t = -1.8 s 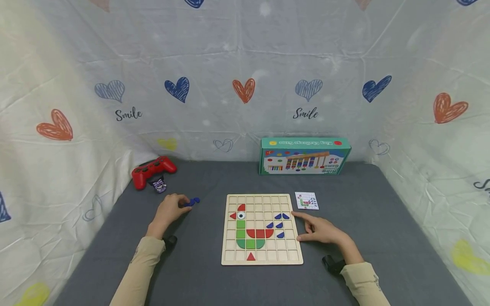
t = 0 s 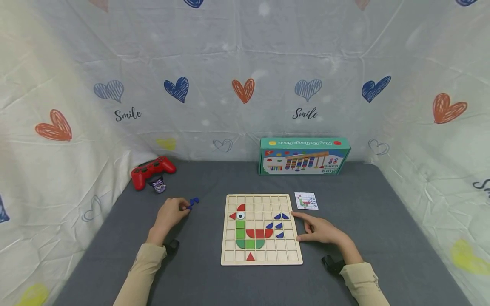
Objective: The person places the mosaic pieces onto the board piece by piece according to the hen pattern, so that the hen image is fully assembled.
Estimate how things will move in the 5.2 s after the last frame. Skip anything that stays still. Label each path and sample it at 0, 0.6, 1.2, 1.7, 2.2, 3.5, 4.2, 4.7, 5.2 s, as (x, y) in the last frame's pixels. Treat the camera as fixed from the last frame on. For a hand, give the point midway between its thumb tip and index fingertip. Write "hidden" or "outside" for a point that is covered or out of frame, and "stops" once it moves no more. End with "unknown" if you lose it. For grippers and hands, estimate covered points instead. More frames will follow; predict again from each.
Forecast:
blue half-round mosaic piece: (189, 207) (204, 209) (223, 212) (239, 214) (255, 218) (285, 221) (288, 223) stops
left hand: (187, 209) (202, 211) (222, 214) (238, 216) (253, 219) (284, 222) stops

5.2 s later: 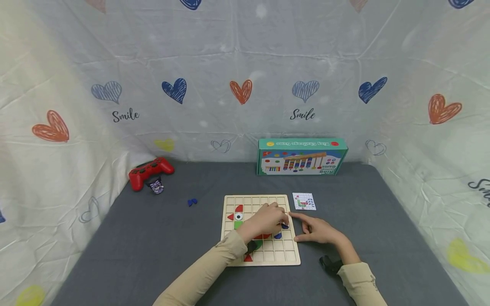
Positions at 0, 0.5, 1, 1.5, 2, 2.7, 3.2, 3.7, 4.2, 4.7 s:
left hand: (282, 226) (276, 225) (258, 219) (236, 216) (213, 211) (189, 207) (187, 205) (188, 203) (185, 206) (191, 208)

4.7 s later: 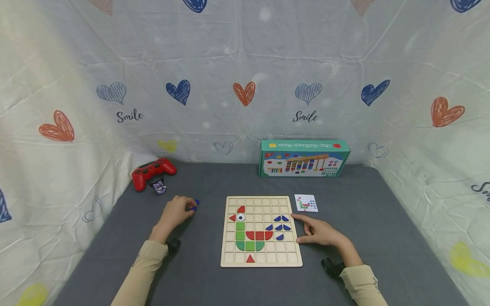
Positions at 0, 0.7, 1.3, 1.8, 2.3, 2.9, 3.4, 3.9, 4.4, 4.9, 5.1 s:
blue half-round mosaic piece: (194, 208) (209, 209) (228, 216) (241, 220) (254, 224) (270, 227) (281, 231) (288, 235) stops
left hand: (193, 209) (208, 211) (229, 218) (242, 222) (255, 226) (272, 230) (282, 234) (288, 238) stops

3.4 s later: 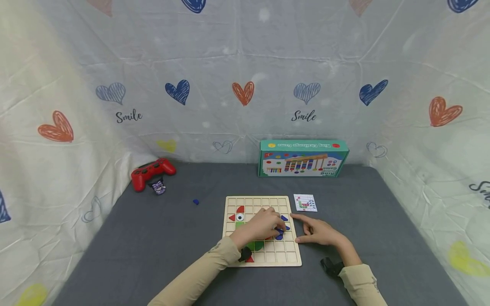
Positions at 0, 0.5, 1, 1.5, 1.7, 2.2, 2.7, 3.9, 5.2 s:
blue half-round mosaic piece: (280, 230) (287, 235) stops
left hand: (282, 234) (287, 238) (288, 238) (287, 237) (287, 237) (278, 233) (257, 223) (203, 212) (196, 203)

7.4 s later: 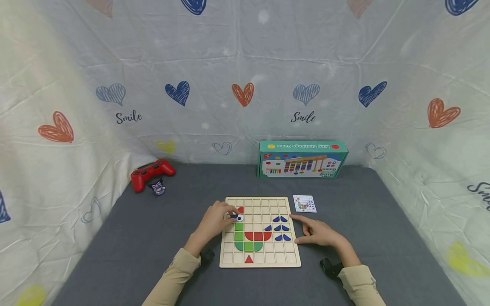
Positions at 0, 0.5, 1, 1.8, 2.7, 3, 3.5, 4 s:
blue half-round mosaic piece: (233, 215) (244, 219) (256, 224) (277, 237) (288, 246) stops
left hand: (236, 218) (246, 222) (258, 227) (279, 241) (290, 250) (291, 252) (290, 248) (290, 247)

